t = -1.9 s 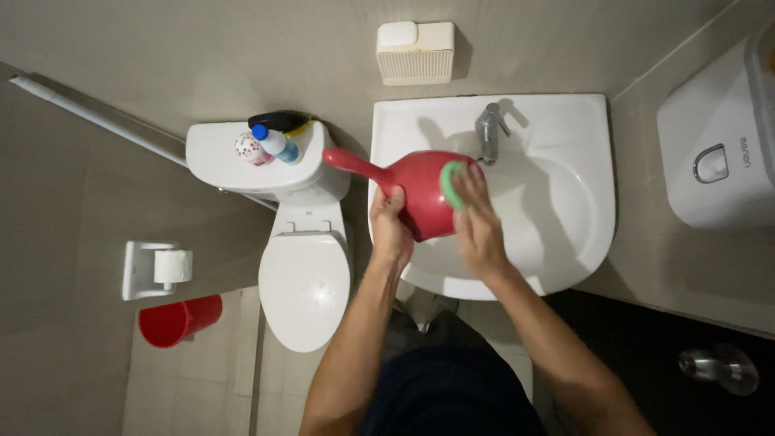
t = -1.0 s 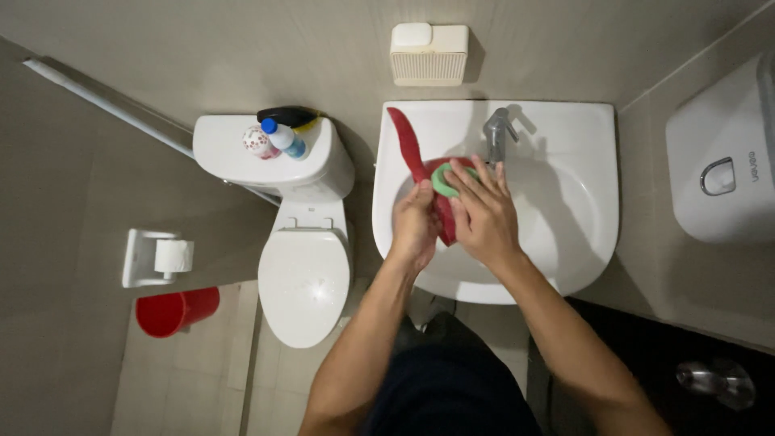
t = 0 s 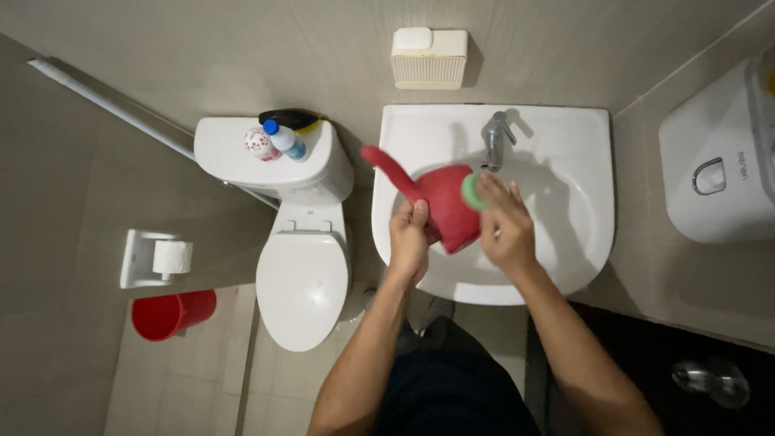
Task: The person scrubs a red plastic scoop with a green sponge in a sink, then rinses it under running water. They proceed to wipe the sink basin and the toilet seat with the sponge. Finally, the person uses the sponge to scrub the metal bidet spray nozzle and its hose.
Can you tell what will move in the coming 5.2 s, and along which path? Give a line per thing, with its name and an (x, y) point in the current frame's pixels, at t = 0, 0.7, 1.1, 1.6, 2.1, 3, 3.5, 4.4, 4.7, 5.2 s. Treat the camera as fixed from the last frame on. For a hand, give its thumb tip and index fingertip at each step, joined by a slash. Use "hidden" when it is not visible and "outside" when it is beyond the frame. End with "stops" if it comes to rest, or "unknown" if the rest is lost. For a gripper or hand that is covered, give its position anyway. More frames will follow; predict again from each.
red plastic scoop: (443, 206) (418, 190) (425, 143) (431, 121) (423, 127) stops
round green sponge: (476, 190) (498, 152) (505, 193) (496, 214) (488, 223) (408, 221) (416, 227) (406, 264) (412, 279) (481, 278)
left hand: (420, 200)/(434, 202) (410, 213)/(412, 202) (414, 184)/(431, 174) (408, 160)/(415, 153) (416, 208)/(429, 187) (387, 238)/(378, 213) (386, 246)/(374, 212) (376, 237)/(368, 207) (372, 233)/(365, 208) (441, 261)/(439, 239)
right hand: (491, 208)/(478, 188) (513, 141)/(506, 125) (508, 191)/(504, 171) (494, 216)/(493, 203) (479, 230)/(499, 207) (414, 217)/(420, 201) (418, 234)/(431, 216) (420, 274)/(414, 264) (439, 299)/(423, 274) (484, 289)/(479, 271)

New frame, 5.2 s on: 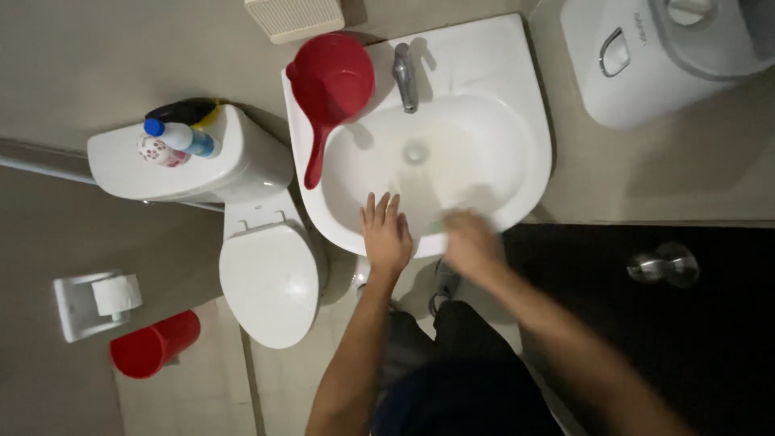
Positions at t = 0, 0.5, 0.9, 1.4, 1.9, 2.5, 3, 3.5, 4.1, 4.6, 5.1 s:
red plastic scoop: (331, 84) (331, 84) (331, 84) (331, 84) (331, 84) (331, 84) (331, 84) (331, 84) (331, 84) (328, 73) (206, 176)
round green sponge: (446, 225) (525, 165) (496, 69) (545, 122) (470, 70) (447, 77) (453, 80) (455, 92) (423, 161) (431, 182) (390, 190)
left hand: (402, 218)/(395, 197) (405, 206)/(391, 194) (408, 202)/(394, 193) (390, 200)/(368, 184) (406, 206)/(380, 175) (413, 214)/(391, 183) (415, 211)/(391, 175) (412, 206)/(385, 174) (287, 168)/(283, 156) (334, 126)/(334, 137) (250, 235)/(255, 234)
right hand: (450, 236)/(443, 219) (533, 180)/(527, 157) (498, 92)/(493, 59) (542, 137)/(550, 108) (479, 89)/(463, 66) (461, 90)/(443, 77) (476, 93)/(450, 88) (459, 115)/(449, 95) (426, 159)/(415, 148) (434, 180)/(418, 167) (391, 187)/(376, 177)

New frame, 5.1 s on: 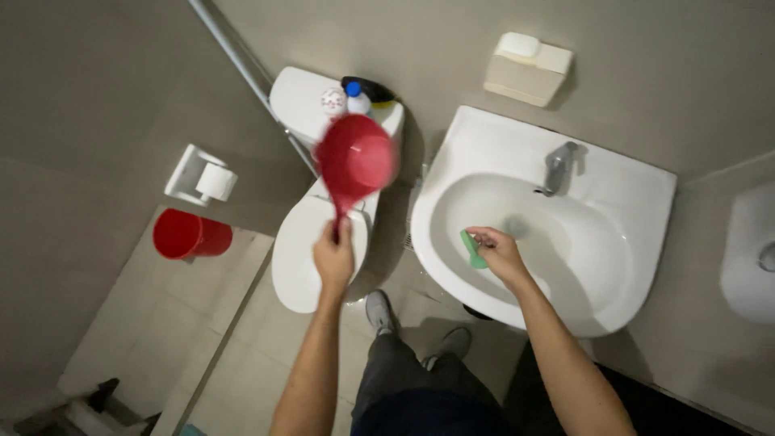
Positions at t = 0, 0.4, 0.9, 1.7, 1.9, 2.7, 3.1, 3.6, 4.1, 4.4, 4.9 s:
red plastic scoop: (356, 159) (266, 115) (273, 97) (272, 84) (272, 84) (272, 84) (272, 84) (272, 81) (258, 66) (355, 120) (508, 241)
round green sponge: (472, 249) (460, 243) (465, 259) (494, 257) (515, 259) (553, 227) (452, 203) (328, 160) (356, 158) (481, 188) (572, 203)
chrome faucet lever: (568, 160) (568, 160) (568, 160) (568, 160) (568, 160) (568, 160) (568, 160) (568, 160) (568, 160) (568, 160) (572, 182)
left hand: (349, 222)/(347, 222) (280, 159)/(277, 163) (285, 142)/(284, 145) (391, 219)/(390, 202) (425, 231)/(428, 212) (360, 174)/(349, 158) (304, 143)/(293, 129) (302, 135)/(276, 120) (291, 134)/(280, 120) (348, 194)/(350, 182) (480, 264)/(464, 259)
right hand: (475, 248)/(466, 232) (463, 241)/(458, 225) (471, 259)/(468, 243) (505, 258)/(496, 245) (523, 260)/(517, 244) (552, 203)/(559, 198) (447, 188)/(448, 183) (324, 148)/(323, 135) (354, 146)/(352, 137) (474, 175)/(481, 165) (564, 194)/(573, 192)

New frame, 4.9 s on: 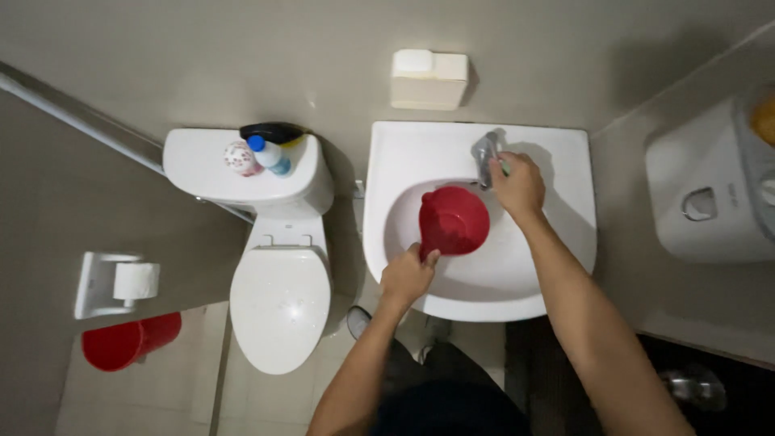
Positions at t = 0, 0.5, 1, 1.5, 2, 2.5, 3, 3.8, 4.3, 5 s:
red plastic scoop: (453, 222) (484, 225) (485, 225) (482, 226) (475, 223) (475, 223) (472, 221) (471, 217) (476, 211) (486, 216)
round green sponge: (503, 167) (517, 184) (531, 200) (519, 209) (489, 202) (494, 200) (493, 193) (502, 188) (517, 165) (512, 180)
chrome faucet lever: (495, 148) (505, 154) (518, 153) (518, 153) (518, 153) (518, 153) (518, 153) (518, 153) (507, 143) (511, 149)
left hand: (436, 250)/(421, 249) (465, 250)/(449, 256) (472, 250)/(457, 251) (472, 251)/(456, 255) (468, 252)/(451, 252) (471, 249)/(455, 247) (471, 247)/(456, 245) (465, 244)/(451, 250) (466, 240)/(449, 243) (471, 242)/(454, 248)
right hand: (492, 161)/(500, 156) (516, 164)/(512, 155) (521, 201)/(523, 192) (511, 203)/(506, 191) (480, 207)/(475, 196) (487, 180)/(488, 203) (473, 185)/(476, 199) (491, 196)/(491, 190) (508, 166)/(511, 143) (506, 186)/(514, 155)

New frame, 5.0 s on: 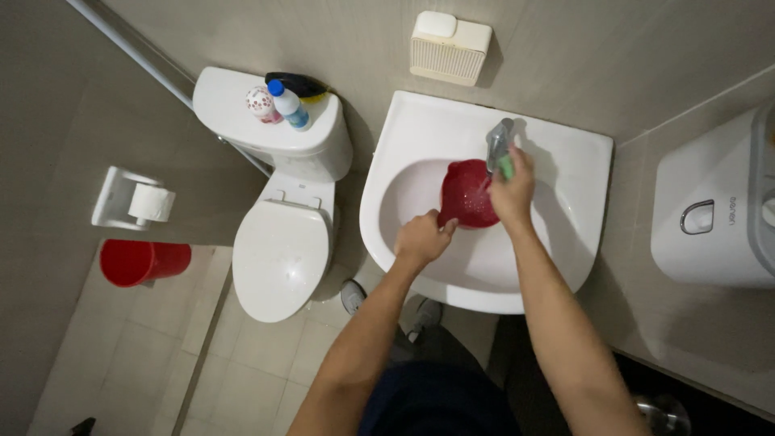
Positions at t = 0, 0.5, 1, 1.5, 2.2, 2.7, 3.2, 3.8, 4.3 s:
red plastic scoop: (471, 195) (447, 215) (344, 258) (223, 357) (200, 364) (218, 352) (221, 354) (223, 354) (216, 355)
round green sponge: (505, 167) (468, 208) hidden hidden (257, 283) (290, 255) (270, 313) (233, 312) (242, 212)
left hand: (454, 221)/(438, 226) (434, 243)/(414, 246) (334, 299)/(326, 301) (229, 403)/(231, 403) (208, 399)/(215, 400) (226, 385)/(232, 390) stops
right hand: (498, 173)/(510, 142) (468, 212)/(467, 199) (357, 247)/(351, 237) (216, 327)/(237, 323) (259, 284)/(256, 279) (293, 266)/(289, 253) (267, 315)/(267, 310) (237, 330)/(227, 324) (249, 224)/(234, 212)

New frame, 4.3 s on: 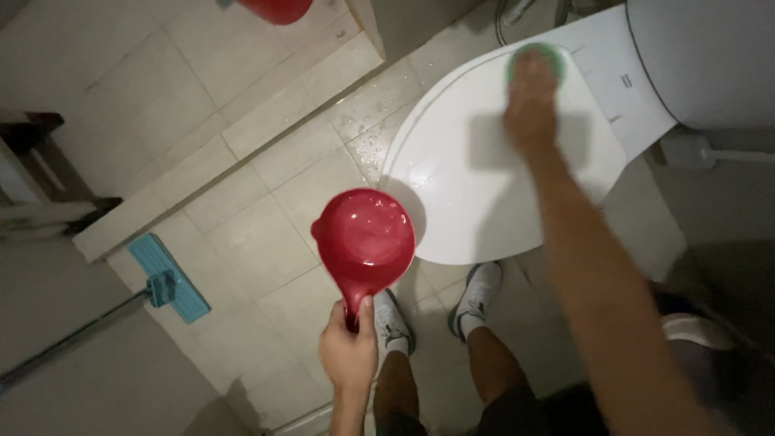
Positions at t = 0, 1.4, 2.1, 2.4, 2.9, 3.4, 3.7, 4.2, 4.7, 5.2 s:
red plastic scoop: (364, 241) (437, 224) (396, 245) (400, 251) (397, 252) (396, 257) (397, 249) (405, 253) stops
round green sponge: (535, 67) (426, 285) (495, 271) (471, 265) (541, 114) (535, 172) (501, 104) (583, 206) (437, 253) (527, 232)
left hand: (366, 298)/(359, 302) (424, 286)/(407, 284) (397, 306)/(383, 307) (398, 309)/(384, 309) (397, 314)/(385, 317) (396, 317)/(383, 317) (399, 314)/(386, 316) stops
right hand: (519, 92)/(526, 54) (444, 306)/(424, 287) (516, 281)/(517, 246) (469, 288)/(452, 277) (521, 131)/(532, 99) (537, 188)/(530, 161) (484, 127)/(486, 100) (573, 220)/(579, 192) (423, 271)/(421, 253) (509, 255)/(524, 224)

